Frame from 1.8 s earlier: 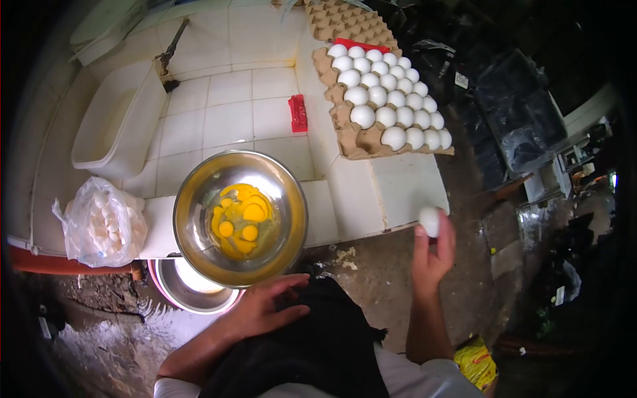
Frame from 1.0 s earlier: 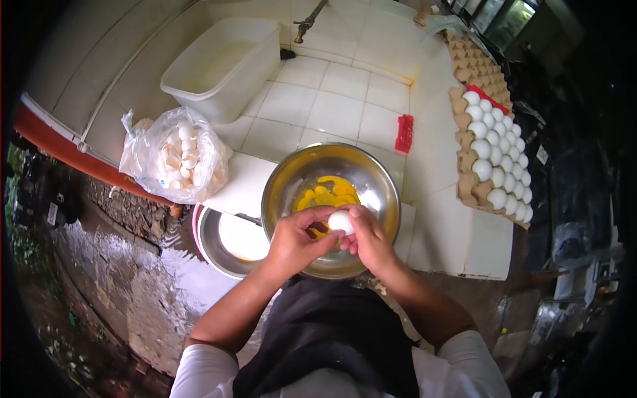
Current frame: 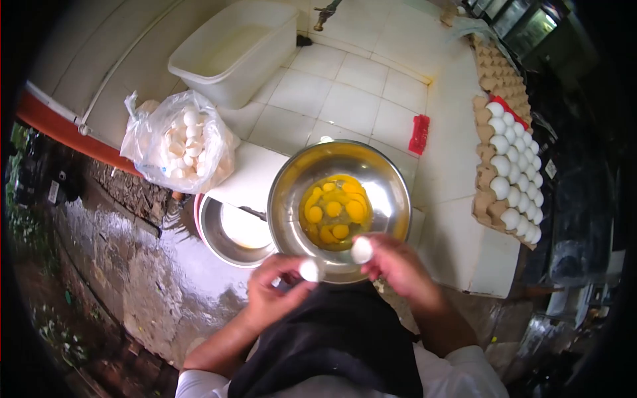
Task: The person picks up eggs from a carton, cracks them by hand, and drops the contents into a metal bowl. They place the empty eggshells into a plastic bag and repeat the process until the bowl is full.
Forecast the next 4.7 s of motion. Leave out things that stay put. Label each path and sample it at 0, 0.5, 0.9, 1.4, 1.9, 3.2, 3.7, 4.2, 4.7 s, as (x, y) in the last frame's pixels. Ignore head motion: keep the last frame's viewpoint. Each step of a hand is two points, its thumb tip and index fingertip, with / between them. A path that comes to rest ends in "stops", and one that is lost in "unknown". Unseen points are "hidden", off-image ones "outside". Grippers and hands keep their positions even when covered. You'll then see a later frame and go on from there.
white egg: (361, 250) (234, 217) hidden hidden hidden hidden hidden hidden hidden
white egg: (511, 218) (511, 218) (511, 218) (510, 219) (536, 227) (360, 243) (344, 235) (362, 250) (283, 235)
left hand: (311, 282)/(306, 260) (240, 261)/(225, 237) (247, 259)/(241, 241) (351, 291)/(351, 273) (368, 310)/(374, 290) (355, 262)/(353, 234) (342, 246)/(341, 228) (280, 247)/(273, 232) (178, 161)/(160, 147)
right hand: (373, 239)/(357, 239) (228, 201)/(227, 204) (216, 186)/(238, 155) (523, 215)/(526, 200) (534, 230)/(547, 216) (375, 232)/(356, 234) (356, 231)/(353, 223) (366, 248)/(357, 240) (286, 228)/(278, 224)

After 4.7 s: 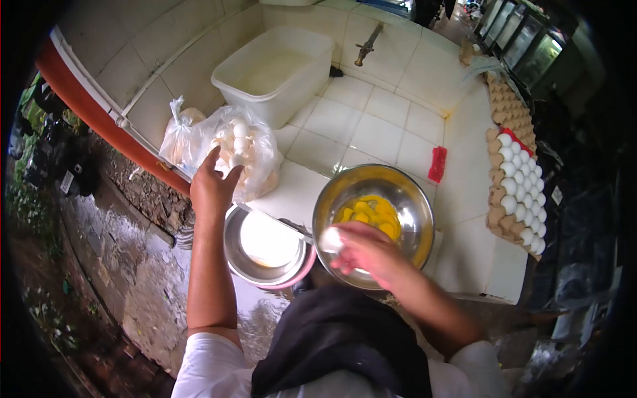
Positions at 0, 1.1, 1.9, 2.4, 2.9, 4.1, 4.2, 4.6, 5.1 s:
white egg: (520, 212) (530, 210) (505, 297) (418, 257) (385, 255) (385, 230) (384, 229) (380, 223) (425, 219)
left hand: (234, 166)/(217, 150) (421, 302)/(427, 287) (395, 297)/(402, 285) (393, 278)/(395, 253) (387, 262)/(386, 246) (381, 235)/(382, 222) (380, 234)/(381, 222) (376, 226)/(377, 215) (355, 219)/(356, 205)
right hand: (342, 230)/(330, 229) (529, 221)/(535, 200) (500, 301)/(516, 290) (436, 248)/(415, 246) (396, 245)/(386, 246) (393, 218)/(383, 228) (393, 217)/(383, 227) (388, 212)/(379, 220) (420, 222)/(428, 205)

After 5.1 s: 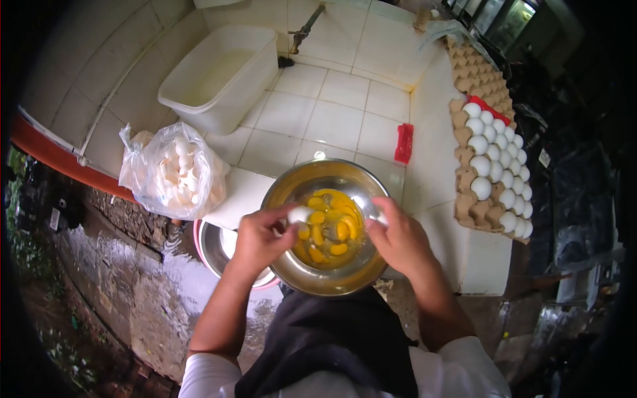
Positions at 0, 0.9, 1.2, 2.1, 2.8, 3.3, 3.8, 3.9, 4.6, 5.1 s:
white egg: (377, 217) (367, 262) (313, 283) hidden hidden hidden hidden hidden hidden hidden
white egg: (481, 187) (481, 187) (481, 187) (482, 188) (502, 295) (470, 291) (342, 264) (339, 269) (337, 241) (391, 234)
left hand: (295, 228)/(295, 212) (212, 227)/(215, 218) (316, 289)/(328, 275) (240, 251)/(236, 235) (264, 250)/(261, 225) (287, 264)/(287, 244) (336, 277)/(336, 257) (333, 279)/(333, 261) (320, 249)/(324, 229) (250, 247)/(244, 230)
right hand: (368, 222)/(378, 201) (353, 271)/(368, 240) (303, 300)/(308, 261) (489, 203)/(487, 179) (507, 300)/(508, 288) (475, 300)/(494, 282) (355, 256)/(339, 254) (350, 261)/(338, 259) (343, 239)/(344, 228) (393, 234)/(395, 221)

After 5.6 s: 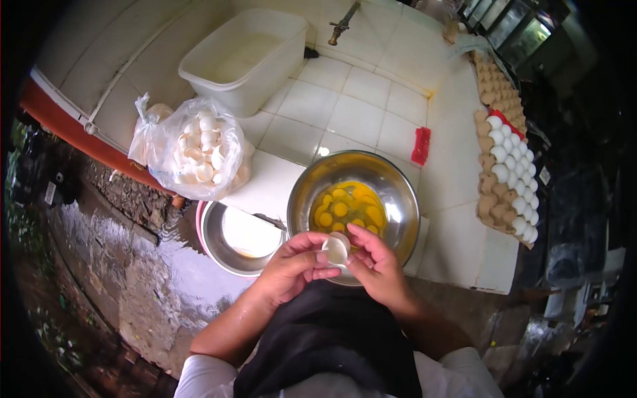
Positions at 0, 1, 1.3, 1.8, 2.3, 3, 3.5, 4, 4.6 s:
white egg: (500, 173) (500, 172) (532, 180) (501, 294) (446, 271) (367, 242) (363, 227) (370, 216) (361, 251)
left hand: (321, 254)/(331, 238) (224, 195)/(216, 177) (286, 252)/(284, 231) (378, 317)/(394, 299) (363, 292)/(370, 271) (369, 251)/(365, 233) (363, 231)/(362, 219) (360, 220)/(360, 206) (358, 257)/(363, 235)
right hand: (348, 256)/(349, 226) (507, 181)/(509, 160) (538, 184)/(545, 173) (498, 300)/(515, 291) (470, 278)/(456, 258) (382, 235)/(370, 233) (380, 216)/(367, 222) (380, 219)/(383, 203) (378, 242)/(369, 231)

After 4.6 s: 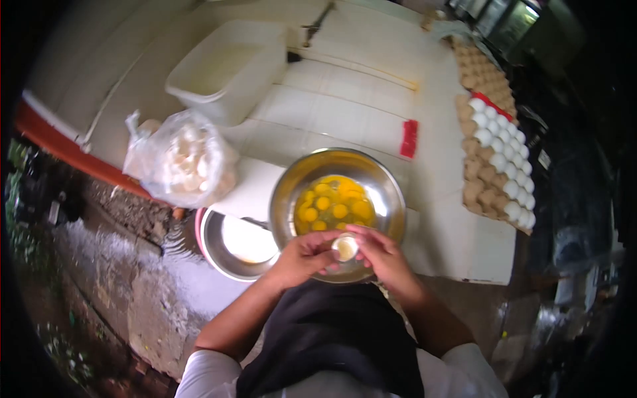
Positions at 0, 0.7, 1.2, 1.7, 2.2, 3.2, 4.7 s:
white egg: (344, 248) (181, 169) hidden hidden hidden hidden hidden
white egg: (498, 162) (498, 162) (498, 162) (498, 162) (499, 164) (500, 290) (349, 231)
left hand: (337, 254)/(343, 231) (176, 175)/(175, 162) (164, 166)/(169, 153) (168, 169)/(166, 158) (176, 173)/(169, 162) (277, 305)/(271, 293) (346, 238)/(346, 223)
right hand: (357, 237)/(349, 227) (360, 253)/(352, 242) (372, 264)/(368, 248) (454, 254)/(454, 234) (505, 174)/(502, 158) (494, 291)/(511, 282) (360, 220)/(348, 227)

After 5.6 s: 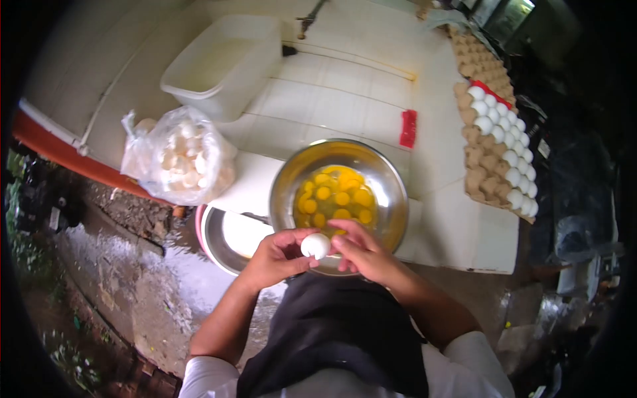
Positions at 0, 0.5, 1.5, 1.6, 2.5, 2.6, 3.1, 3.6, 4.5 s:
white egg: (316, 246) (183, 140) hidden hidden hidden hidden hidden hidden hidden
white egg: (498, 133) (498, 133) (500, 134) (506, 132) (498, 271) (501, 273) (370, 239) (352, 230) (346, 218)
left hand: (316, 263)/(320, 232) (189, 149)/(175, 131) (236, 233)/(232, 223) (237, 234)/(232, 224) (240, 199)/(240, 183) (240, 205)/(238, 188) (350, 249)/(350, 225) (347, 238)/(346, 221) (333, 219)/(337, 205)
right hand: (334, 240)/(331, 223) (363, 249)/(359, 234) (501, 145)/(501, 125) (508, 140)/(513, 121) (492, 276)/(508, 265) (493, 277)/(510, 263) (392, 225)/(362, 228) (363, 219)/(349, 222) (355, 202)/(349, 211)

